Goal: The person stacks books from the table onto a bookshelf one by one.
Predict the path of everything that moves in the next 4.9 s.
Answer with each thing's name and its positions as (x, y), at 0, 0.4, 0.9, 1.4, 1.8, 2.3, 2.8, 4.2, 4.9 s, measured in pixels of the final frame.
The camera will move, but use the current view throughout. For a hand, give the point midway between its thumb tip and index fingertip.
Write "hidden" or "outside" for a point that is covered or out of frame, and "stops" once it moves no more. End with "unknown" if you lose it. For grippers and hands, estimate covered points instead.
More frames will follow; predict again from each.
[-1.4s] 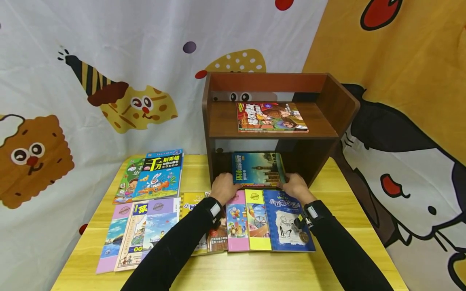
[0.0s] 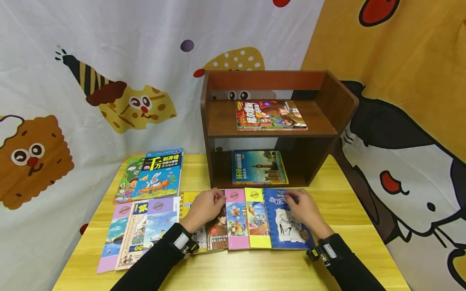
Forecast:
blue Wimpy Kid diary book: (288, 218) (288, 218) (288, 218) (281, 219) (279, 215) (272, 208) (265, 212) (266, 165) (274, 122)
left hand: (226, 200) (222, 207) (225, 209) (226, 210) (227, 205) (238, 188) (245, 191) (232, 162) (244, 117)
right hand: (289, 195) (296, 202) (296, 207) (292, 206) (288, 198) (277, 185) (264, 189) (307, 170) (313, 123)

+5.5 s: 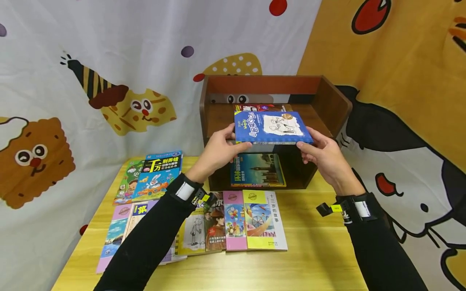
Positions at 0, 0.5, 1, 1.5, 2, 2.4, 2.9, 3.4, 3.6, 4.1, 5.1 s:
blue Wimpy Kid diary book: (272, 126) (270, 119) (269, 115) stops
blue book with cartoon rabbit: (159, 175) (159, 175) (159, 175) (159, 175) (159, 175) (159, 175) (159, 175) (160, 175) (160, 173) (157, 169) (176, 181)
left hand: (244, 132) (244, 139) (242, 132) (241, 132) (234, 144) (207, 176) (150, 178) (152, 184) (151, 178) (143, 170) (167, 183)
right hand: (306, 134) (305, 128) (302, 124) (301, 125) (306, 134) (272, 186) (271, 203) (272, 205) (272, 206) (273, 205) (245, 203)

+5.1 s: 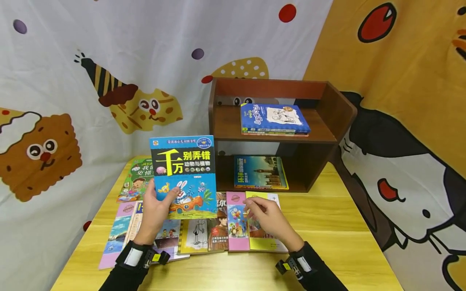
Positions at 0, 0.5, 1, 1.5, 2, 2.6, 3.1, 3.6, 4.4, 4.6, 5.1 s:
blue book with cartoon rabbit: (184, 178) (220, 188) (233, 195) (241, 216) (242, 203) (247, 191) (259, 182) (264, 185) (262, 175) (262, 173) (261, 170)
left hand: (174, 181) (209, 191) (208, 186) (217, 189) (215, 184) (216, 186) (233, 182) (244, 191) (240, 187) stops
right hand: (249, 204) (241, 193) (256, 192) (260, 202) (284, 189) (285, 199) (293, 184) (295, 188) (290, 186) stops

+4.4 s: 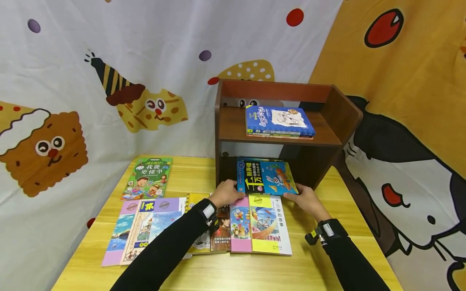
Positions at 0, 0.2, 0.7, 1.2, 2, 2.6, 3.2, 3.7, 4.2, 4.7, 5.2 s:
yellow and white book: (269, 224) (269, 224) (269, 224) (269, 224) (269, 224) (269, 224) (267, 223) (266, 222) (269, 215) (265, 214) (260, 217)
left hand: (243, 188) (242, 187) (242, 187) (241, 185) (239, 188) (242, 205) (242, 205) (240, 206) (237, 200) (244, 188) (244, 193)
right hand: (293, 189) (292, 187) (292, 186) (291, 185) (296, 191) (285, 207) (276, 212) (276, 212) (277, 198) (270, 191) (260, 194)

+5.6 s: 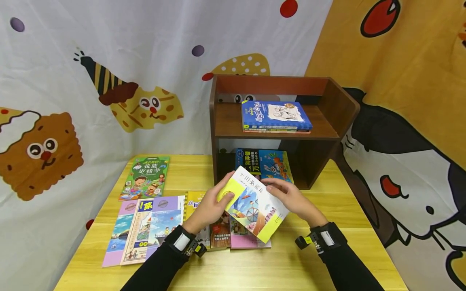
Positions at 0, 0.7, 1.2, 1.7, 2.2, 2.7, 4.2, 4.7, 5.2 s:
yellow and white book: (253, 204) (245, 184) (251, 181) (263, 165) (275, 135) (277, 128) (276, 116) (276, 113) (276, 112)
left hand: (234, 184) (219, 174) (225, 176) (233, 163) (246, 133) (249, 128) stops
right hand: (269, 184) (280, 187) (287, 181) (302, 159) (314, 129) (311, 127) unknown

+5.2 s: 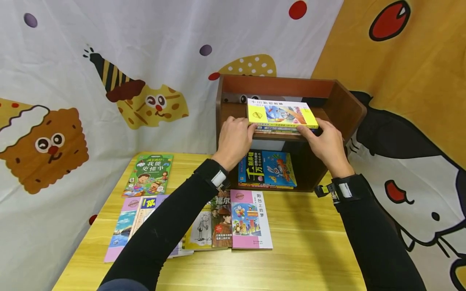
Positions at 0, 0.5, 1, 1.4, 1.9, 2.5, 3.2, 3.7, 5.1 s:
green children's book: (149, 175) (149, 175) (149, 175) (149, 175) (152, 174) (151, 170) (153, 154) (173, 153) (236, 178)
left hand: (255, 130) (251, 132) (203, 154) (158, 162) (141, 177) (142, 176) (145, 158) (164, 158) (223, 180)
right hand: (311, 122) (321, 133) (288, 175) (272, 198) (269, 205) (267, 209) (269, 208) (266, 206) (252, 188)

